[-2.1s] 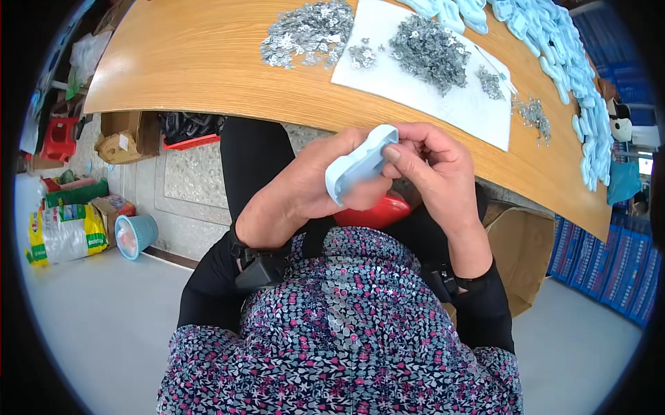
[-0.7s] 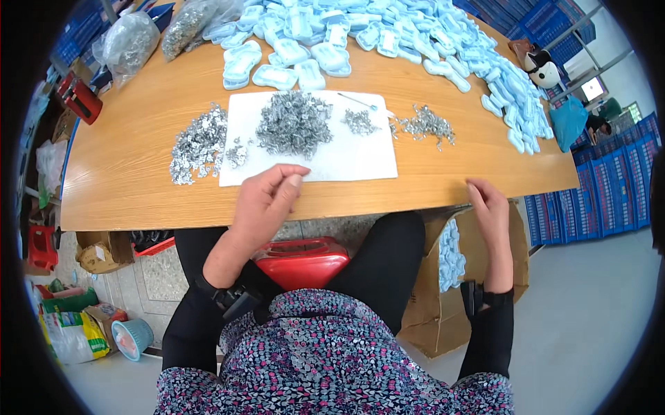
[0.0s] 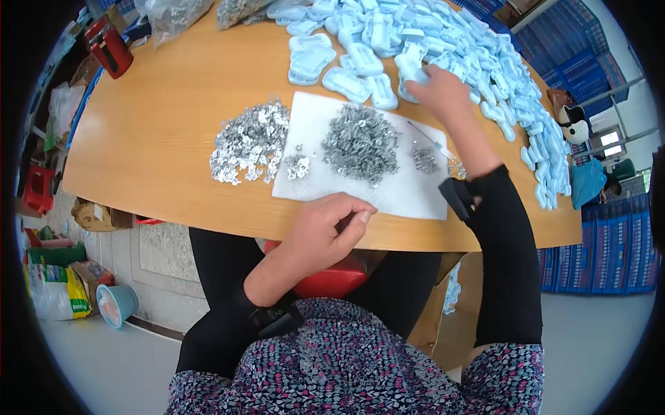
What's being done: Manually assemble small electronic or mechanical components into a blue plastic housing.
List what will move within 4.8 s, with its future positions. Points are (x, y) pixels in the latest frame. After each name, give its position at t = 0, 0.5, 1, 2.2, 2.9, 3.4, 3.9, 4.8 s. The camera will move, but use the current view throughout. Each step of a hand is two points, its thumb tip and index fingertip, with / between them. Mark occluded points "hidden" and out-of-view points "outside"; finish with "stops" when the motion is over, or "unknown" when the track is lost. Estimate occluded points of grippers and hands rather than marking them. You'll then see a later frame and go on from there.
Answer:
light blue plastic housing: (412, 71) (357, 243) (333, 272) (348, 280) (343, 274) (346, 276) (345, 285) (345, 293)
small metal battery contact: hidden hidden (447, 163) (374, 246) (375, 236) (374, 235) (361, 244) (357, 256)
left hand: (364, 213)/(370, 205) (341, 201)/(342, 158) (319, 228)/(339, 208) (369, 251)/(374, 208) (368, 245)/(369, 203) (370, 249)/(372, 210) (335, 210)/(378, 228) (347, 227)/(376, 235)
right hand: (409, 86)/(427, 75) (357, 257)/(369, 211) (454, 169)/(456, 165) (384, 251)/(376, 240) (390, 245)/(387, 233) (384, 237)/(377, 231) (377, 249)/(375, 242) (369, 257)/(360, 245)

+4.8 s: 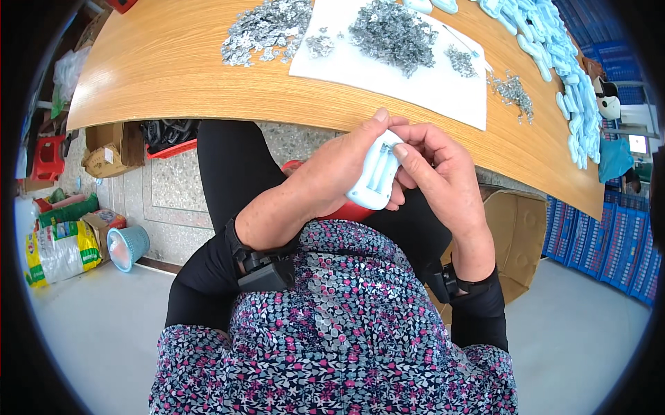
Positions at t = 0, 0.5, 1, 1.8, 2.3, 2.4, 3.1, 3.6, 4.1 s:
light blue plastic housing: (376, 170) (374, 171) (386, 169) (361, 148) (399, 139) (377, 164) (312, 143) (291, 129) (295, 116)
left hand: (378, 113)/(410, 133) (377, 111)/(411, 149) (377, 139)/(399, 112) (366, 112)/(403, 124) (353, 111)/(373, 96) (351, 114)/(379, 108) (301, 103)/(347, 109) (275, 91)/(322, 91) (265, 81)/(316, 76)
right hand: (403, 149)/(392, 137) (402, 149)/(390, 138) (413, 141)/(401, 127) (418, 135)/(405, 126) (424, 156)/(422, 131) (407, 177)/(398, 152) (336, 61)/(334, 53) (334, 62)/(336, 62) (337, 72)/(340, 65)

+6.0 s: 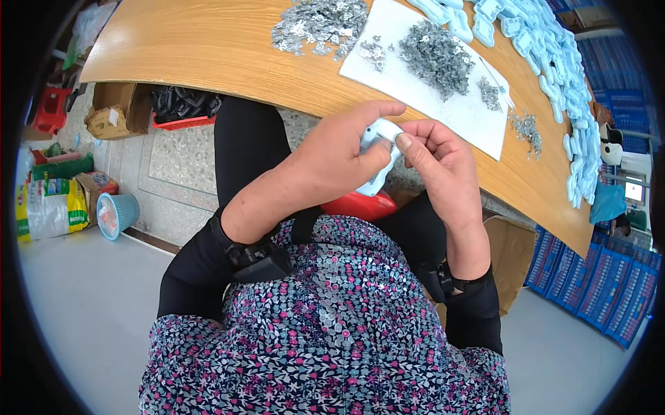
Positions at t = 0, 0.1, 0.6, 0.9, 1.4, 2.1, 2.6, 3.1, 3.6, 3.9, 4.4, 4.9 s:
light blue plastic housing: (378, 156) (377, 155) (364, 157) (371, 158) (365, 136) (378, 120) (377, 124) (377, 130) (383, 148) (387, 151) (395, 165) (381, 144)
small metal battery contact: hidden hidden hidden hidden (450, 103) (413, 126) (405, 138) (405, 145) (401, 126) (399, 129) hidden hidden
left hand: (380, 141)/(400, 107) (379, 138)/(398, 110) (375, 129)/(409, 140) (385, 139)/(393, 115) (369, 113)/(379, 97) (408, 123)/(396, 88) (402, 133)/(401, 108) (402, 137)/(400, 116) (379, 107)/(408, 112) (384, 109)/(409, 114) (400, 129)/(421, 124) (392, 118)/(415, 131)
right hand: (404, 138)/(398, 131) (407, 139)/(400, 127) (398, 150)/(397, 128) (443, 132)/(442, 118) (457, 109)/(455, 99) (424, 136)/(428, 124) (420, 139)/(414, 135) (416, 143)/(408, 144) (410, 130)/(413, 125) (410, 137)/(412, 131) (419, 137)/(411, 129) (424, 138)/(413, 122)

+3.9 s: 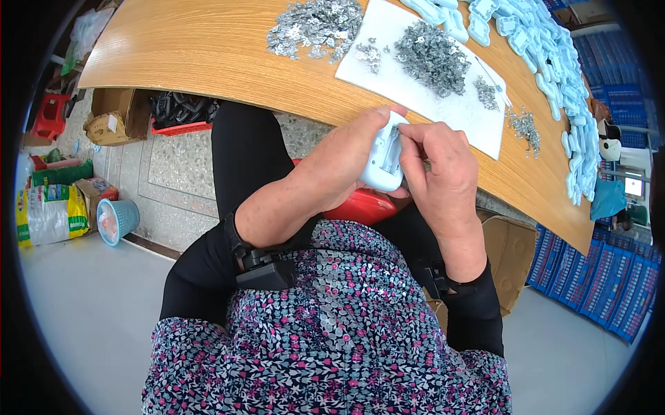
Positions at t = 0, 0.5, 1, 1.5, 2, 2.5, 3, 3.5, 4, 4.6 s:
light blue plastic housing: (386, 153) (393, 166) (379, 146) (381, 160) (506, 235) hidden hidden hidden hidden hidden
light blue plastic housing: (479, 30) (479, 30) (479, 30) (479, 30) (479, 30) (479, 30) (495, 35) (419, 141) (370, 148) (379, 160)
left hand: (381, 111)/(406, 116) (398, 130)/(418, 125) (389, 119)/(412, 133) (393, 125)/(427, 157) (435, 145)/(444, 137) (414, 112)/(419, 107) (420, 107)/(425, 103) (428, 109)/(432, 91) (384, 125)/(399, 110) (382, 119)/(409, 124)
right hand: (408, 139)/(410, 132) (417, 138)/(409, 130) (421, 139)/(411, 123) (422, 154)/(414, 139) (517, 239)/(512, 233) (507, 87)/(513, 88) (492, 39)/(497, 48) (448, 146)/(422, 133) (502, 116)/(503, 110) (495, 120)/(495, 116)

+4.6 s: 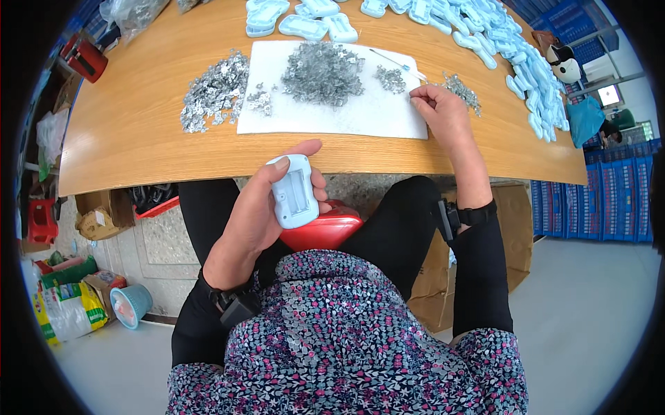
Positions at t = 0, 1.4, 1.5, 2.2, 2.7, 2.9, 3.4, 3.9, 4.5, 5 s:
light blue plastic housing: (293, 191) (296, 150) (300, 160) (317, 194) (317, 194) (315, 191) (317, 190) (328, 200) (306, 193) (292, 163)
small metal battery contact: (410, 96) (328, 164) (331, 163) (326, 172) (323, 176) (321, 171) hidden hidden hidden hidden
left hand: (279, 155)/(316, 145) (261, 121)/(299, 102) (265, 125)/(301, 107) (307, 160)/(336, 159) (313, 168)/(337, 161) (306, 163)/(329, 167) (309, 171)/(340, 158) (319, 179)/(333, 148) (305, 166)/(331, 179) (275, 151)/(289, 122)
right hand: (416, 99)/(416, 95) (337, 166)/(330, 169) (339, 164)/(332, 166) (335, 177)/(336, 176) (339, 187)/(333, 174) (341, 193)/(327, 171) (347, 177)/(341, 155) (351, 176)/(341, 161) (336, 176)/(331, 167) (311, 181)/(307, 158)

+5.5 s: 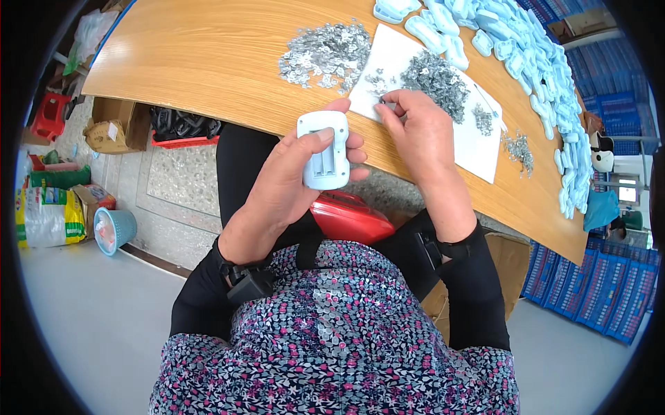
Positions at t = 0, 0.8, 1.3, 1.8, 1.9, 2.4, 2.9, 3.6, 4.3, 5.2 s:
light blue plastic housing: (323, 150) (357, 158) (356, 141) (370, 170) (373, 185) (383, 187) (388, 188) (389, 188) (391, 187) (394, 175)
small metal battery contact: (381, 102) (376, 138) (393, 168) (396, 180) (398, 191) (413, 172) (405, 171) (411, 176) (409, 173) hidden
left hand: (324, 126)/(345, 107) (339, 116)/(377, 119) (327, 105)/(372, 92) (351, 125)/(377, 116) (368, 135)/(388, 123) (381, 159)/(403, 154) (388, 159)/(408, 159) (389, 161)/(409, 163) (389, 159)/(410, 159) (390, 151)/(407, 141)
right hand: (387, 108)/(391, 104) (387, 145)/(389, 138) (403, 166)/(396, 168) (406, 177)/(401, 179) (409, 190)/(406, 190) (426, 177)/(422, 175) (417, 175)/(422, 174) (422, 180)/(426, 177) (419, 209)/(416, 180) (432, 173)/(436, 172)

